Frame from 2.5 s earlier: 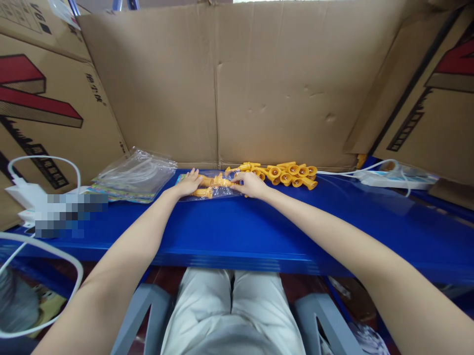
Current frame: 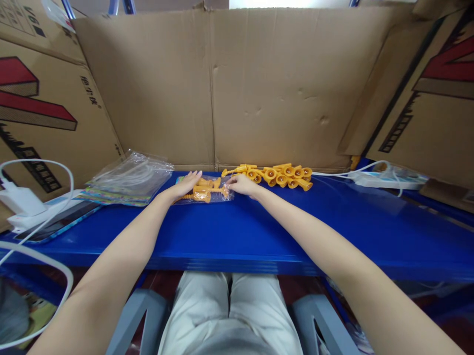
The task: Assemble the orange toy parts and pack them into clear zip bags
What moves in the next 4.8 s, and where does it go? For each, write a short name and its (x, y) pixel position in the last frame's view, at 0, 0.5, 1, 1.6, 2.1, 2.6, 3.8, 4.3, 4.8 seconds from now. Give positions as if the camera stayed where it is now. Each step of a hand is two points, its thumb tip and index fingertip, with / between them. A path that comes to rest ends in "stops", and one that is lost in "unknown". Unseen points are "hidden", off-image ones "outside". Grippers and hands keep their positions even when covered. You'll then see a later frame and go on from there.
orange toy horn: hidden hidden hidden hidden hidden hidden (237, 172) (244, 157) (252, 150)
right hand: (227, 186)/(224, 188) (227, 193)/(230, 195) (224, 198)/(227, 197) (219, 193)/(214, 191) (223, 192)/(214, 192) (231, 177)/(225, 176) (246, 179)/(235, 174) (245, 154)/(246, 150) (247, 149)/(250, 142)

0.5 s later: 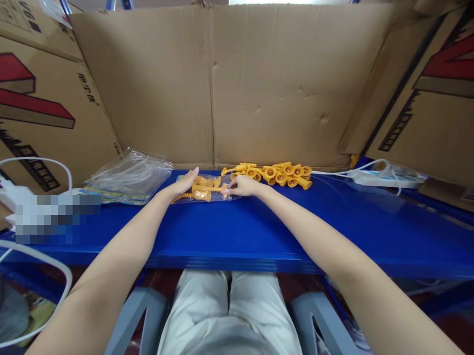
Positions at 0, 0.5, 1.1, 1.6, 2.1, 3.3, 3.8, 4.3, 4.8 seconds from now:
orange toy horn: hidden hidden hidden hidden hidden (237, 171) (243, 156) (252, 149) (229, 186)
right hand: (226, 192)/(229, 194) (224, 197)/(227, 196) (218, 192)/(214, 190) (223, 191)/(214, 191) (231, 176)/(225, 175) (245, 178)/(234, 173) (245, 153)/(246, 149) (247, 148)/(250, 141) (236, 192)/(225, 188)

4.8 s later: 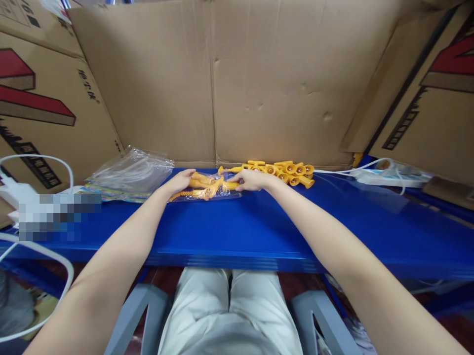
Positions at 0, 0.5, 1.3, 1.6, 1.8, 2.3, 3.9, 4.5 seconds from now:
clear zip bag with several orange toys: (206, 187) (206, 187) (209, 189) (209, 189) (208, 188) (208, 187) (215, 198) (215, 198)
orange toy horn: (230, 184) (230, 184) (225, 188) (225, 188) (217, 186) hidden hidden hidden
left hand: (195, 177)/(198, 171) (196, 178)/(200, 171) (208, 176)/(202, 168) unknown
right hand: (237, 190)/(226, 186) (231, 187)/(222, 181) (231, 178)/(233, 184) (230, 183)/(231, 182) (225, 181)/(225, 181) (226, 174)/(226, 176) (239, 178)/(238, 176) (237, 180)/(235, 175)

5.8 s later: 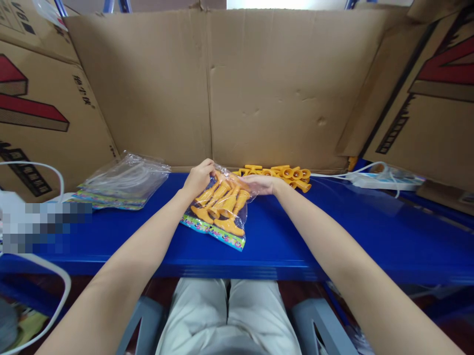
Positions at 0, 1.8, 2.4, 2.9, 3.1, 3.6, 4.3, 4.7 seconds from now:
clear zip bag with several orange toys: (221, 205) (326, 178) stops
clear zip bag with colorful header: hidden hidden hidden hidden hidden (139, 174) (133, 172) (152, 123)
left hand: (208, 172)/(213, 178) (185, 178)/(190, 176) (187, 178)/(191, 177) (188, 182)/(189, 177) (185, 185)/(180, 177) (163, 188)/(152, 181) (148, 172)/(147, 167) (155, 132)/(158, 118)
right hand: (234, 181)/(228, 185) (315, 175)/(337, 171) (309, 177)/(320, 177) (313, 178)/(328, 178) (314, 177)/(330, 177) (314, 177)/(324, 175) (319, 165)/(318, 165) (312, 170)/(310, 168)

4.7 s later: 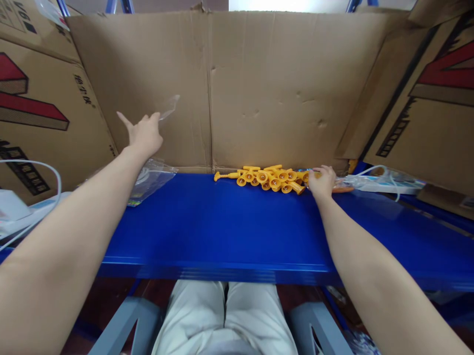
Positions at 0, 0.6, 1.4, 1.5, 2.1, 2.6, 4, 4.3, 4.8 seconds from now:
clear zip bag with colorful header: (152, 123) (183, 182) stops
orange toy horn: (232, 176) (232, 176) (228, 176) (228, 176) (229, 174) (222, 174) (229, 187) (228, 188) (227, 183)
left hand: (155, 131)/(158, 118) (187, 191)/(202, 184) (182, 193)/(198, 189) (182, 192)/(198, 188) (184, 193)/(199, 190) (187, 191)/(198, 192) (194, 187)/(198, 180) (211, 188)/(204, 183) (205, 189)/(203, 189)
right hand: (312, 172)/(310, 170) (293, 155)/(290, 149) (229, 179)/(228, 173) (230, 178)/(228, 173) (234, 173)/(230, 173) (226, 176)/(223, 173) (237, 191)/(237, 188) (237, 191)/(236, 189) (235, 186)/(234, 182)

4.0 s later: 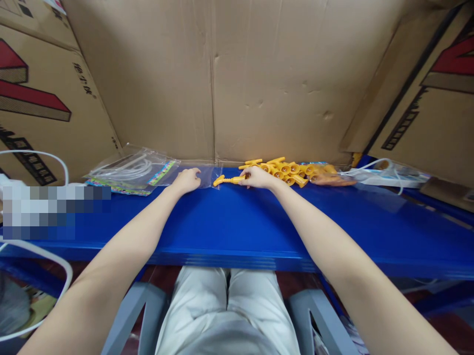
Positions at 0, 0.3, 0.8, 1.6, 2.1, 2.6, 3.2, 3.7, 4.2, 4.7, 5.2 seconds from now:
clear zip bag with colorful header: (187, 176) (183, 175) (185, 175) (200, 175) (207, 177) (219, 181) (222, 184) (213, 180) (213, 184) (208, 181) (207, 182)
orange toy horn: (231, 180) (231, 181) (229, 176) (223, 185) (219, 181) (218, 181) (210, 185) (200, 187) (202, 186) (198, 184) (198, 184)
left hand: (197, 180)/(201, 173) (214, 181)/(206, 176) (208, 182)/(206, 182) (219, 178)/(216, 179) (184, 172)/(179, 171) (195, 174)/(199, 176) (201, 170)/(206, 171) (192, 174)/(192, 170) (199, 179)/(200, 178) (193, 178)/(195, 178) (193, 177)/(196, 179)
right hand: (239, 183)/(239, 181) (239, 184)/(238, 182) (237, 179)/(237, 175) (230, 189)/(228, 188) (226, 185)/(230, 185) (223, 185)/(227, 186) (222, 192)/(218, 186) (248, 166)/(244, 166) (248, 174)/(249, 170) (250, 169)/(251, 168) (250, 165)/(250, 159)

